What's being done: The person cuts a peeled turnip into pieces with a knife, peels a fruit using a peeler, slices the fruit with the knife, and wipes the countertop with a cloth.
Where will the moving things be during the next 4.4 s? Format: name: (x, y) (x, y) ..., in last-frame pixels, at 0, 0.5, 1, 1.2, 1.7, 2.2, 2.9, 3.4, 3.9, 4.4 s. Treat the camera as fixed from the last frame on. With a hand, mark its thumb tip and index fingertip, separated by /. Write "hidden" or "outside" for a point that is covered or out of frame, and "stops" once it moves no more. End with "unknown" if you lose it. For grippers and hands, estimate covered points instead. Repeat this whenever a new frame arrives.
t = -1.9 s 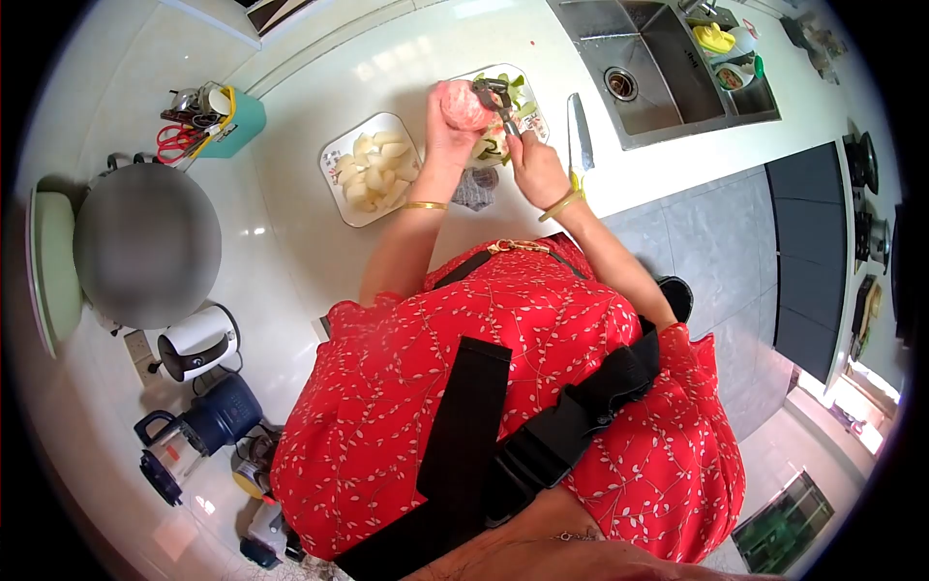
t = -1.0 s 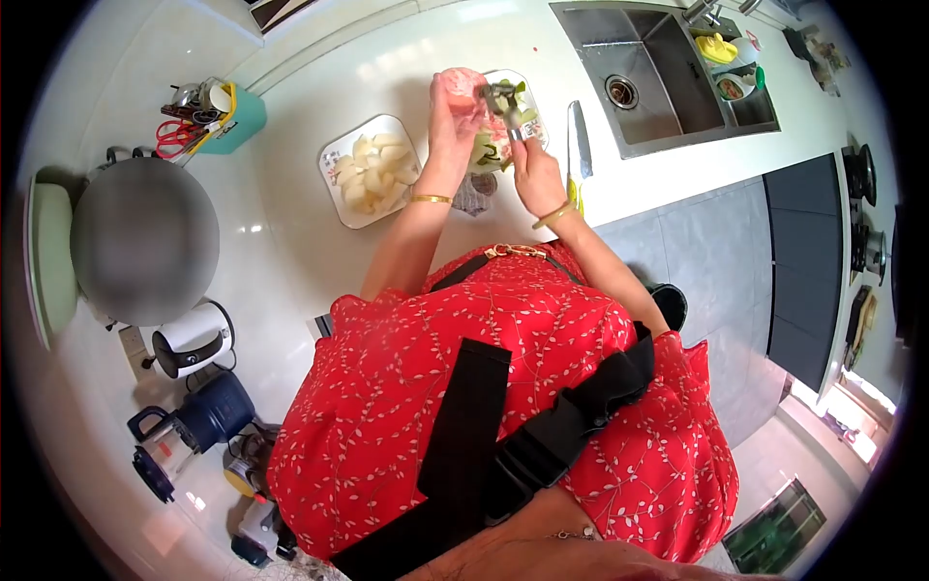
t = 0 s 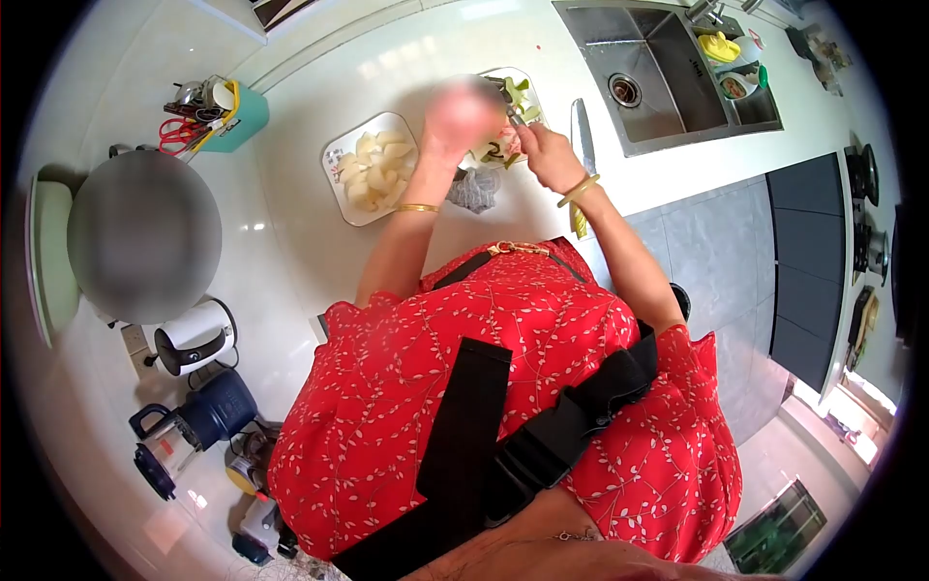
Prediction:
pink peach: (464, 110) (462, 107) (460, 98) (466, 89) (470, 94) (464, 110) (453, 86) (458, 94) (457, 98) (449, 95)
metal peeler: (511, 110) (511, 122) (490, 145) (503, 137) (506, 113) (517, 107) (506, 141) (499, 113) (510, 111) (487, 145)
left hand: (447, 92)/(465, 88) (434, 86)/(461, 85) (430, 85)/(461, 77) (430, 79)/(473, 79) (444, 77)/(473, 78) (444, 85)/(462, 83) (417, 66)/(448, 68) (433, 75)/(453, 77) (430, 79)/(456, 80) (430, 83)/(448, 83)
right hand: (519, 130)/(526, 141) (523, 140)/(522, 161) (494, 169)/(505, 177) (510, 161)/(515, 168) (508, 141)/(520, 144) (532, 130)/(532, 150) (511, 165)/(518, 173) (499, 138)/(510, 147) (521, 131)/(521, 151) (495, 169)/(509, 174)

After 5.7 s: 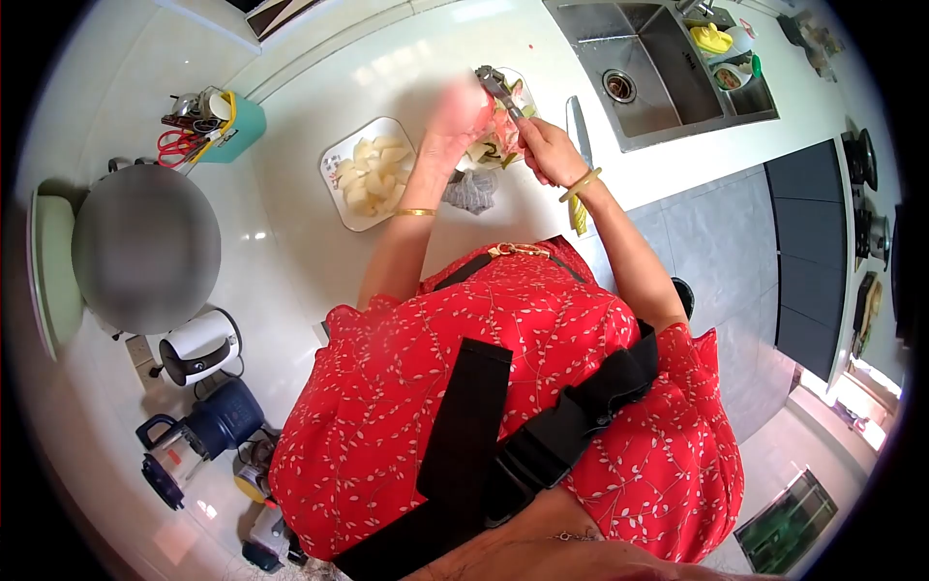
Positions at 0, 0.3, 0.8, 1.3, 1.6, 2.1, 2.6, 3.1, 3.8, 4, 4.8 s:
pink peach: (463, 107) (456, 90) (465, 88) (466, 119) (441, 99) (464, 113) (444, 98) (465, 118) (460, 104) (447, 103) (467, 106)
metal peeler: (508, 103) (488, 142) (502, 135) (516, 110) (496, 149) (503, 107) (500, 140) (508, 131) (509, 117) (514, 132) (515, 107)
left hand: (446, 89)/(469, 87) (439, 80)/(458, 77) (450, 77)/(464, 74) (456, 102)/(475, 94) (420, 88)/(445, 77) (449, 91)/(468, 89) (422, 78)/(451, 78) (466, 99)/(475, 94) (481, 115)/(458, 77) (437, 91)/(440, 82) (445, 85)/(473, 85)
right hand: (522, 120)/(524, 146) (491, 167)/(500, 174) (508, 162)/(517, 167) (532, 133)/(537, 151) (510, 174)/(517, 180) (515, 126)/(521, 142) (511, 166)/(515, 177) (519, 156)/(525, 166) (517, 141)/(520, 163) (527, 155)/(525, 182) (528, 130)/(527, 153)

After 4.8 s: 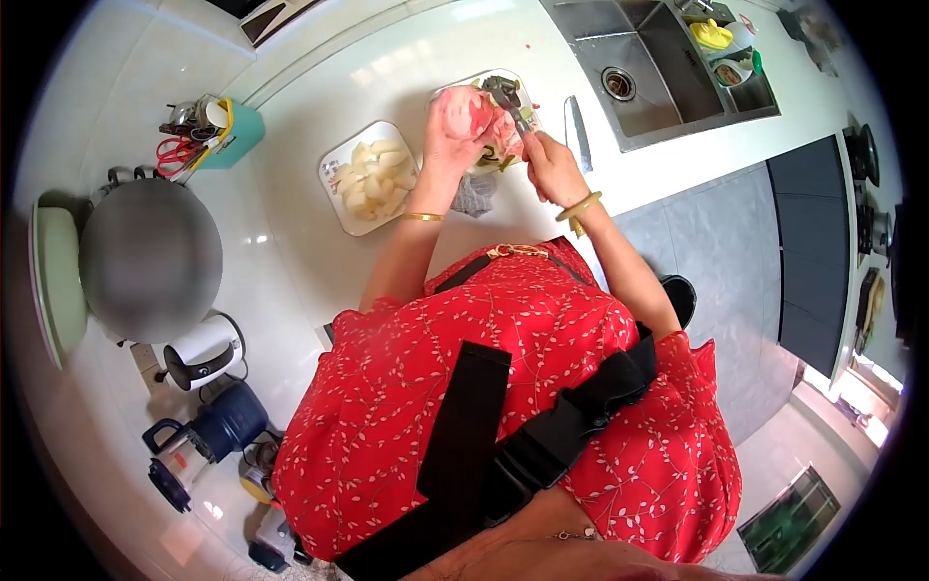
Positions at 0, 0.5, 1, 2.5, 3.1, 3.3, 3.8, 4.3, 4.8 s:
pink peach: (466, 112) (446, 98) (458, 87) (444, 94) (442, 100) (437, 95) (449, 86) (458, 108) (441, 104)
metal peeler: (514, 112) (500, 156) (499, 156) (508, 133) (485, 152) (494, 134) (490, 140) (512, 97) (488, 151)
left hand: (443, 91)/(471, 91) (423, 80)/(454, 81) (432, 74)/(461, 77) (418, 77)/(447, 74) (422, 86)/(443, 79) (402, 81)/(440, 77) (420, 71)/(444, 73) (425, 87)/(461, 86) (420, 87)/(437, 82)
right hand: (527, 136)/(527, 159) (510, 177)/(515, 190) (504, 174)/(515, 176) (521, 155)/(520, 177) (496, 177)/(502, 183) (505, 160)/(509, 171) (498, 168)/(502, 179) (530, 114)/(533, 145) (502, 170)/(507, 184)

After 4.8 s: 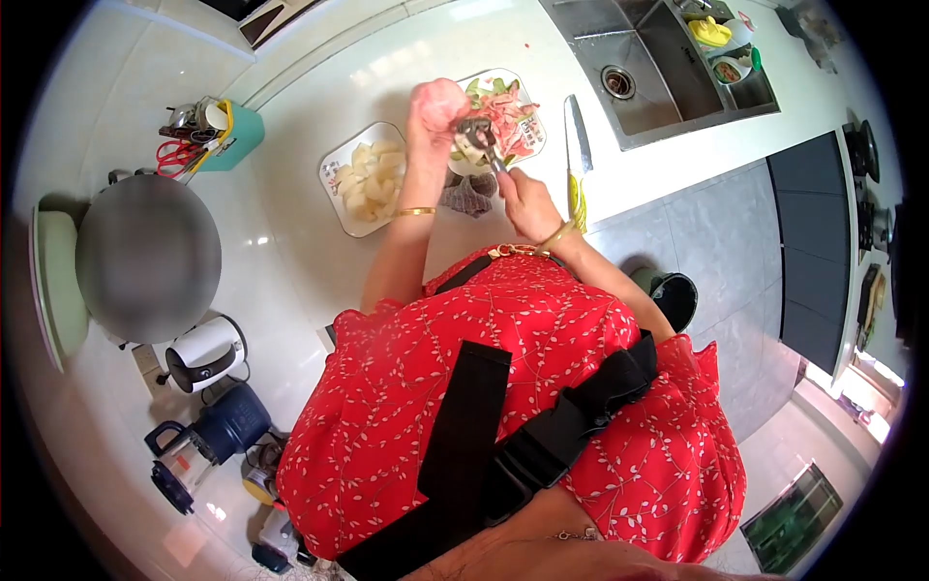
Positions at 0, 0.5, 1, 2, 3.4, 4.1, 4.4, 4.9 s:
pink peach: (441, 106) (454, 101) (459, 101) (445, 117) (412, 170) (410, 175) (396, 176) (400, 183)
metal peeler: (489, 153) (495, 120) (503, 117) (497, 141) (564, 137) (519, 169) stops
left hand: (421, 89)/(437, 84) (429, 83)/(450, 82) (424, 82)/(456, 83) (422, 120)/(445, 90) (373, 162)/(405, 144) (367, 165)/(411, 149) (354, 168)/(398, 151) (359, 175)/(398, 154)
right hand: (503, 171)/(508, 185) (497, 139)/(503, 151) (507, 139)/(515, 150) (519, 148)/(521, 168) (559, 157)/(576, 159) (525, 107)/(538, 103) (529, 109)/(531, 108) (513, 98)/(504, 87)

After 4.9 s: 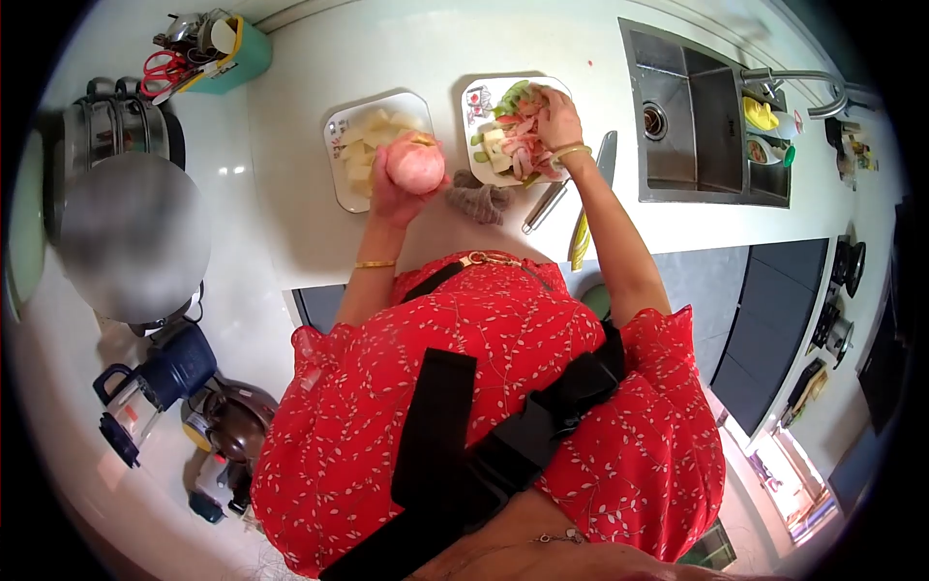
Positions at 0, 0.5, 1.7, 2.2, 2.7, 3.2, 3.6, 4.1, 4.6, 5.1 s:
pink peach: (415, 164) (422, 161) (431, 176) (456, 178) (488, 139) (486, 137) (473, 146) (448, 172) (473, 176) (475, 174)
grey cloth: (478, 199) (478, 199) (505, 203) (519, 221) (519, 221) (519, 221) (519, 221) (512, 207) (509, 230) (509, 230)
small red peel scrap: (591, 62) (591, 62) (591, 62) (591, 62) (614, 53) (653, 72) hidden hidden hidden hidden
left hand: (373, 145)/(421, 133) (377, 142)/(429, 133) (391, 151)/(442, 149) (415, 151)/(466, 151) (450, 109)/(498, 122) (448, 112)/(496, 119) (435, 121)/(482, 122) (408, 148)/(454, 143) (438, 159)/(483, 145) (432, 150)/(490, 150)
right hand: (546, 105)/(540, 90) (535, 136)/(534, 125) (507, 220)/(509, 199) (613, 102)/(618, 96) (598, 65)/(607, 64) (644, 77)/(643, 80) (567, 102)/(566, 96) (511, 231)/(504, 217) (586, 213)/(607, 205) (598, 207)/(612, 208)

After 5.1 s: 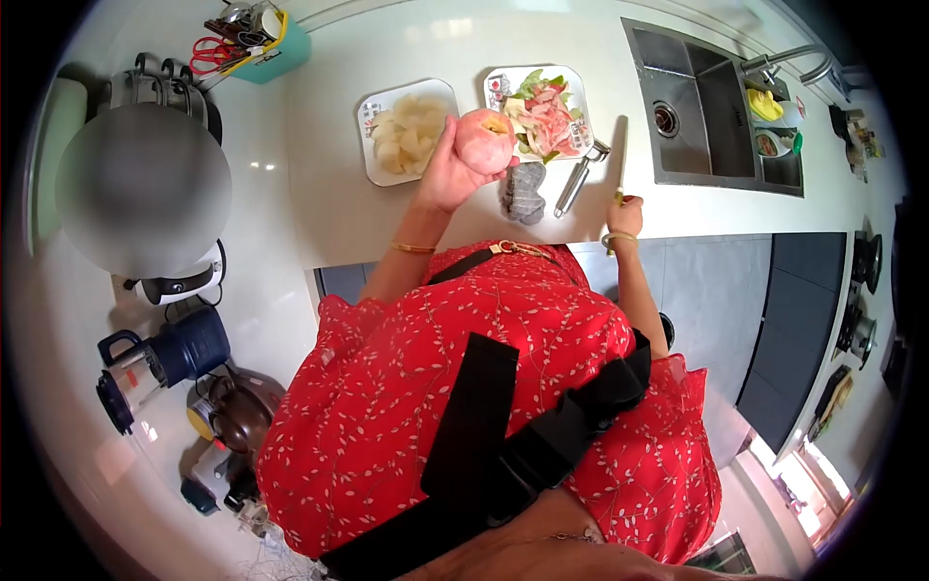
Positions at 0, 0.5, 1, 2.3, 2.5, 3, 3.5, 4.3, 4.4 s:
pink peach: (485, 141) (484, 126) (481, 132) (492, 126) (489, 126) (489, 126) (499, 135) (506, 139) (505, 141)
kitchen knife with yellow handle: (620, 174) (512, 153) (494, 158) (511, 153) (509, 155) (520, 142) (553, 132) stops
left hand: (444, 116)/(499, 121) (441, 105)/(500, 105) (440, 105)/(498, 112) (454, 100)/(505, 105) (454, 97)/(505, 105) (450, 93)/(505, 104) (468, 91)/(520, 116) (485, 93)/(525, 123) (488, 95)/(526, 115)
right hand: (612, 196)/(627, 198) (553, 193)/(549, 158) (541, 196)/(536, 165) (554, 194)/(549, 161) (558, 195)/(551, 162) (561, 192)/(561, 175) (573, 167)/(560, 187) (575, 168)/(566, 190) (575, 175)/(568, 199)

